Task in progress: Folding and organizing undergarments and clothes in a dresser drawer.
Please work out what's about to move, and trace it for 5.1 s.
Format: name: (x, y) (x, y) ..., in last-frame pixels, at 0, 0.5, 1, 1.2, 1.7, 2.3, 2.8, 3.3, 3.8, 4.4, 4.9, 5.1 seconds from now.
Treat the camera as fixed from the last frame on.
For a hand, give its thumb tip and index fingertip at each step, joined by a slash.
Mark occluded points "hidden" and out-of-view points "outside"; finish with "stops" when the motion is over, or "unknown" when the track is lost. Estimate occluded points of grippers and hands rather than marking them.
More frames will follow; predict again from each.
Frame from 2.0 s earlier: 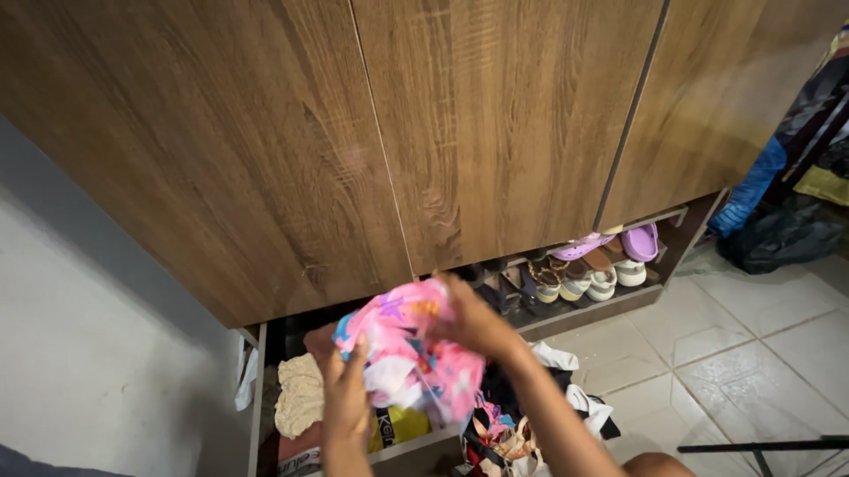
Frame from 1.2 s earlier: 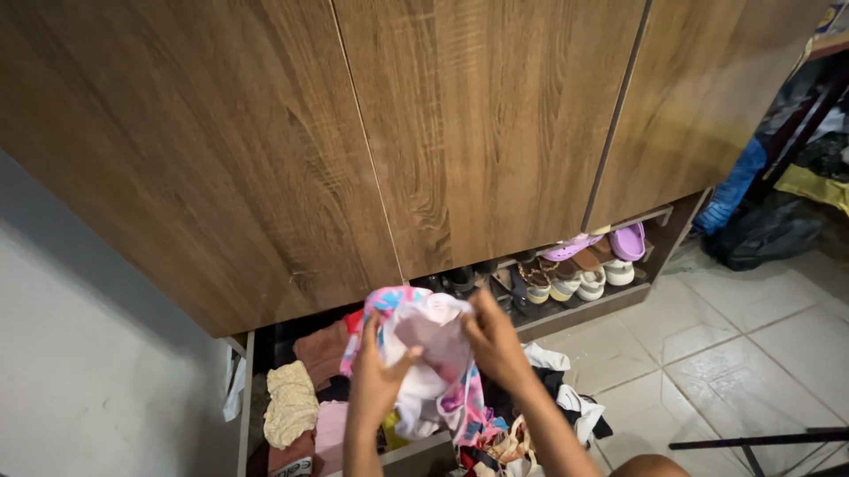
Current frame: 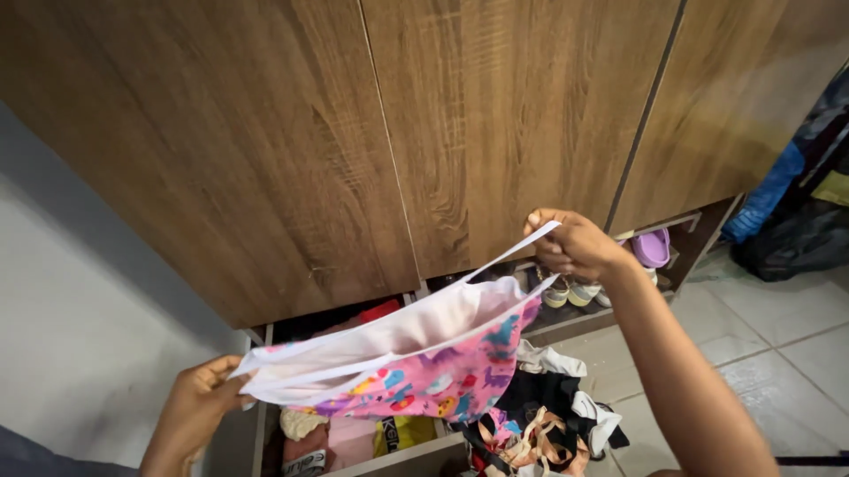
pink patterned camisole with white straps: (411, 360) (442, 343) (434, 352) (437, 357) (425, 358) (425, 379) (424, 375) (409, 353) (419, 353) (419, 373) (418, 342) (402, 339)
left hand: (255, 374)/(261, 366) (263, 337)/(272, 374) (317, 379)/(295, 365) (320, 388)/(315, 359) (328, 326)/(342, 304) (404, 328)/(414, 281) (393, 329)/(399, 289) (328, 341)/(325, 339) (363, 307)/(365, 303) (391, 347)/(378, 327) (389, 293)/(386, 274) (383, 280)/(378, 273)
right hand: (540, 221)/(534, 231) (547, 158)/(517, 159) (533, 187)/(525, 187) (530, 194)/(520, 192) (506, 211)/(504, 205) (481, 365)/(451, 307) (470, 336)/(471, 327) (486, 265)/(483, 272) (435, 273)/(435, 281) (427, 335)/(416, 324) (441, 294)/(437, 266) (455, 279)/(454, 255)

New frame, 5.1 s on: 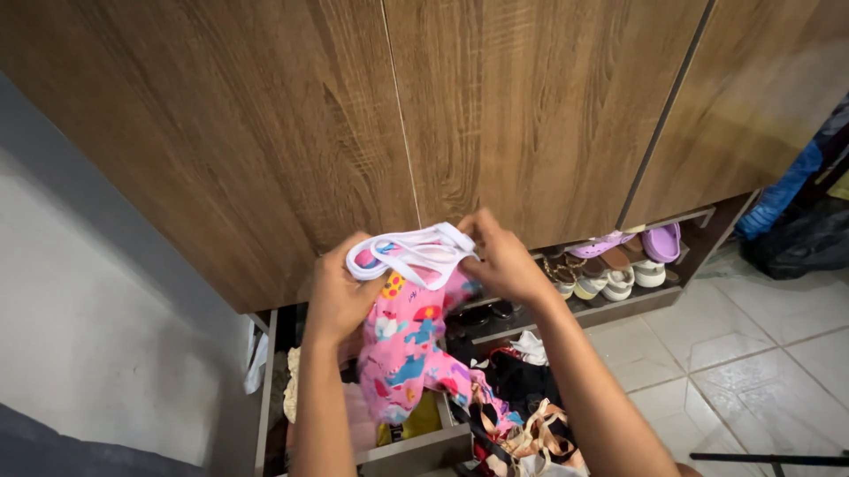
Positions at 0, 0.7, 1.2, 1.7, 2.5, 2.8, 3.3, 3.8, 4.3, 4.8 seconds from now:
pink patterned camisole with white straps: (409, 325) (376, 330) (369, 331) (364, 330) (370, 318) (378, 315) (371, 314) (371, 328) (378, 335) (342, 326)
left hand: (391, 266)/(386, 258) (339, 257)/(334, 247) (325, 257)/(323, 246) (316, 247)/(315, 238) (283, 281)/(274, 263) (297, 276)/(292, 264) (289, 278)/(290, 265) (289, 279)/(298, 271) (324, 320)/(317, 302) (261, 300)/(263, 281)
right hand: (463, 266)/(462, 242) (427, 336)/(431, 293) (420, 352)/(420, 313) (416, 366)/(414, 343) (440, 265)/(448, 250) (438, 258)/(439, 251) (446, 249)/(438, 247) (442, 248)/(438, 246) (437, 250)/(428, 250) (446, 206)/(439, 212)

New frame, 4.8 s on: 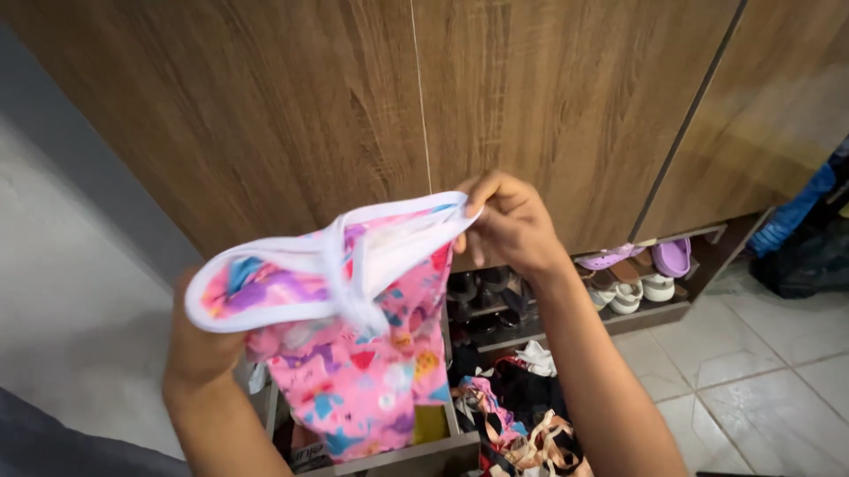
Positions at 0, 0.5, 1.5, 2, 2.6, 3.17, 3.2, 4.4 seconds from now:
pink patterned camisole with white straps: (356, 325) (376, 311) (425, 340) (415, 343) (414, 353) (425, 338) (425, 336) (442, 337)
left hand: (276, 296)/(279, 277) (308, 288)/(315, 274) (343, 331)/(354, 317) (349, 336)/(364, 323) (371, 339)/(326, 290) (346, 307)/(342, 313) (346, 303)/(342, 309) (378, 267)/(407, 262)
right hand: (462, 209)/(456, 214) (460, 227)/(455, 229) (473, 237)/(462, 234) (462, 283)/(467, 231) (464, 295)/(463, 282) (476, 273)/(472, 268) (475, 269)/(470, 265) (434, 281)/(447, 251)

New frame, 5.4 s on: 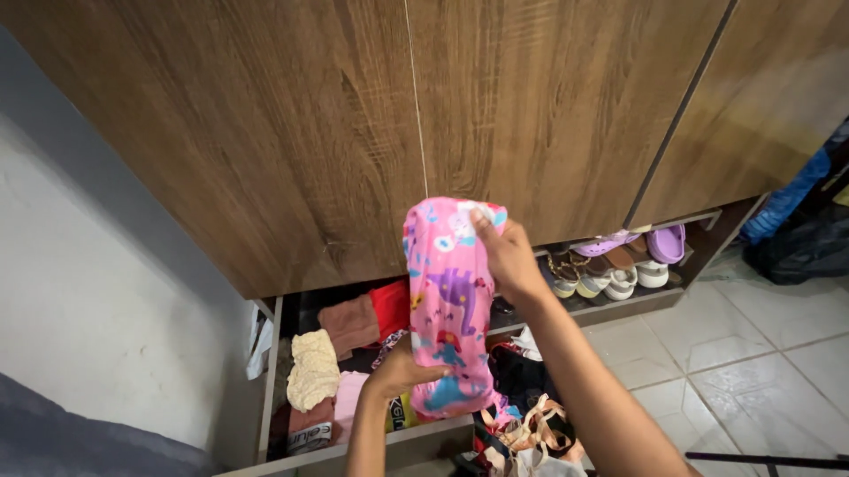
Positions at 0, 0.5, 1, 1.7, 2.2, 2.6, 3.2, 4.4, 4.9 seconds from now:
pink patterned camisole with white straps: (448, 305) (431, 280) (403, 351) (415, 343) (420, 347) (415, 352) (444, 324) (437, 335) (427, 335)
left hand: (450, 375)/(443, 327) (384, 358)/(387, 338) (388, 361)/(408, 338) (374, 374)/(404, 332) (379, 371)/(404, 335) (366, 382)/(392, 338) (402, 343)/(415, 323) (405, 344)/(395, 330) (407, 335)/(398, 331)
right hand: (477, 215)/(458, 223) (453, 255)/(442, 255) (427, 331)/(408, 338) (409, 358)/(392, 331) (396, 355)/(380, 339) (417, 393)/(396, 338) (468, 323)/(455, 303) (461, 324)/(461, 318) (439, 317)/(463, 275)

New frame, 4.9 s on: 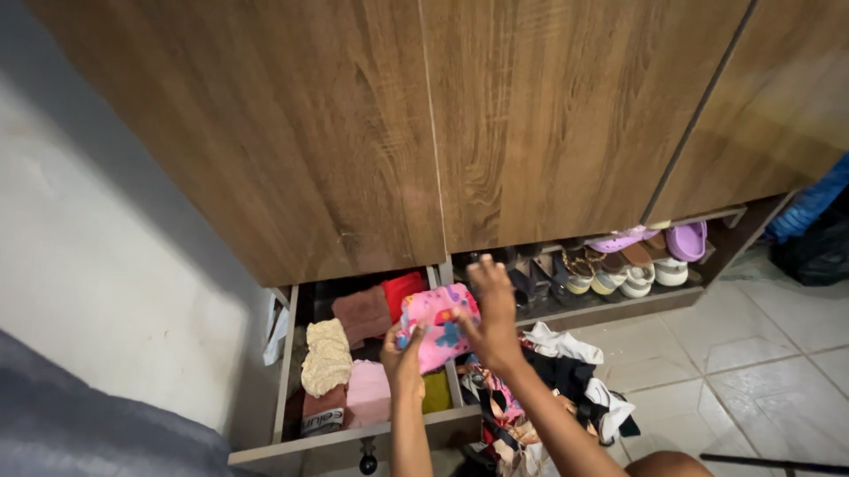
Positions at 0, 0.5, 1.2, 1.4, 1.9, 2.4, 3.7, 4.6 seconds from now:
pink patterned camisole with white straps: (438, 326) (450, 328) (453, 330) (455, 332) (436, 334) (412, 331) (332, 311) (328, 314)
left hand: (418, 326)/(409, 321) (418, 332)/(417, 316) (410, 308)/(423, 312) (421, 307)/(425, 303) (407, 330)/(398, 322) (394, 323)/(387, 313) (308, 290)/(298, 288) (355, 315)/(333, 296)
right hand: (450, 308)/(476, 267) (457, 308)/(464, 296) (479, 292)/(483, 322) (481, 293)/(478, 320) (465, 292)/(458, 314) (436, 289)/(434, 298) (370, 396)/(389, 352) (383, 381)/(398, 351)

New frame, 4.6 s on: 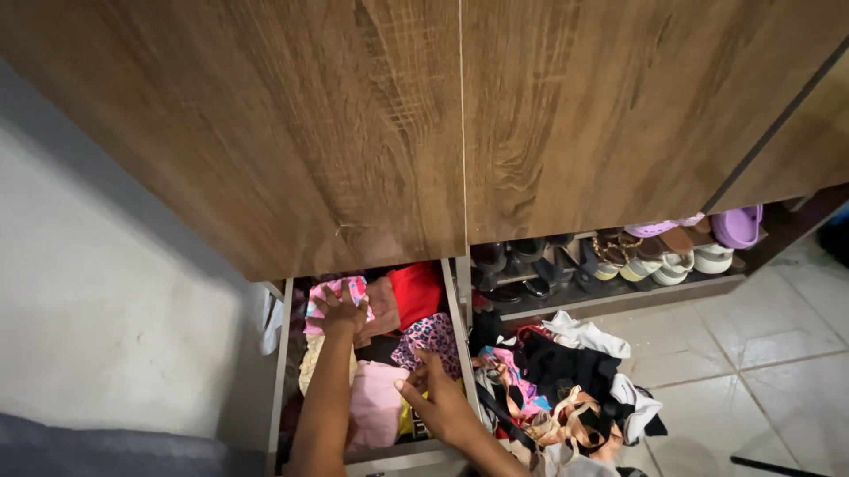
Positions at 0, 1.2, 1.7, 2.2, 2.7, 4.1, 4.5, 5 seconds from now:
pink patterned shorts: (515, 380) (515, 380) (515, 380) (515, 380) (505, 360) (548, 347) (544, 338) (534, 348)
left hand: (367, 300)/(344, 279) (388, 293)/(370, 288) (501, 353)/(495, 352) (524, 434)/(530, 390) (532, 371)/(528, 350) (537, 333)/(530, 309) (536, 327)/(521, 319) (527, 285)/(532, 281)
right hand: (398, 385)/(414, 350) (512, 322)/(511, 307) (501, 394)/(499, 382) (505, 434)/(503, 422) (527, 378)/(533, 366) (544, 320)/(537, 315) (578, 304)/(566, 294) (542, 356)/(554, 287)

